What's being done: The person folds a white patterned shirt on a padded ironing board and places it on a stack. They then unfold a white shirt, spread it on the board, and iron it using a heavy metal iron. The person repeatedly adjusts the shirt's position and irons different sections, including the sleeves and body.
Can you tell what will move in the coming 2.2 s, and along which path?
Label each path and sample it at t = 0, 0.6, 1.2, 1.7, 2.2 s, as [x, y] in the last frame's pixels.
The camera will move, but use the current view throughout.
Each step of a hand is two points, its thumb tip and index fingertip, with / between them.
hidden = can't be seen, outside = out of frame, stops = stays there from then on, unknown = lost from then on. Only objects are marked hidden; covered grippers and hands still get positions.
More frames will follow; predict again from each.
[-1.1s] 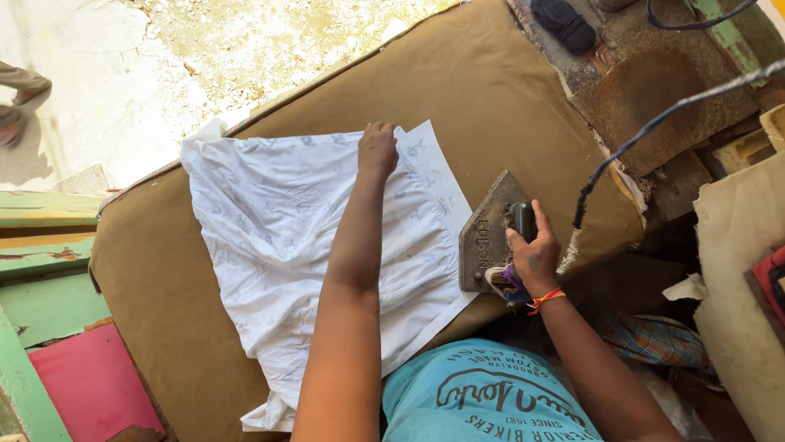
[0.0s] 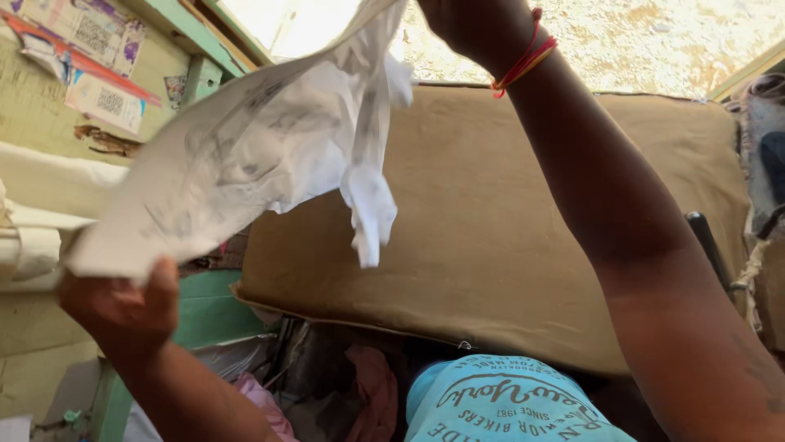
white patterned shirt: [264, 141] [428, 186] [432, 175] [425, 188] [427, 181]
heavy metal iron: [714, 260] [714, 260] [637, 205] [627, 128] [616, 131]
left hand: [157, 250]/[140, 228] [558, 300]/[563, 274] [542, 160]/[549, 150] [372, 168]/[361, 151] [522, 260]/[528, 255]
right hand: [419, 14]/[423, 16] [669, 176]/[658, 148] [609, 221]/[624, 219] [605, 157]/[630, 126] [602, 144]/[624, 114]

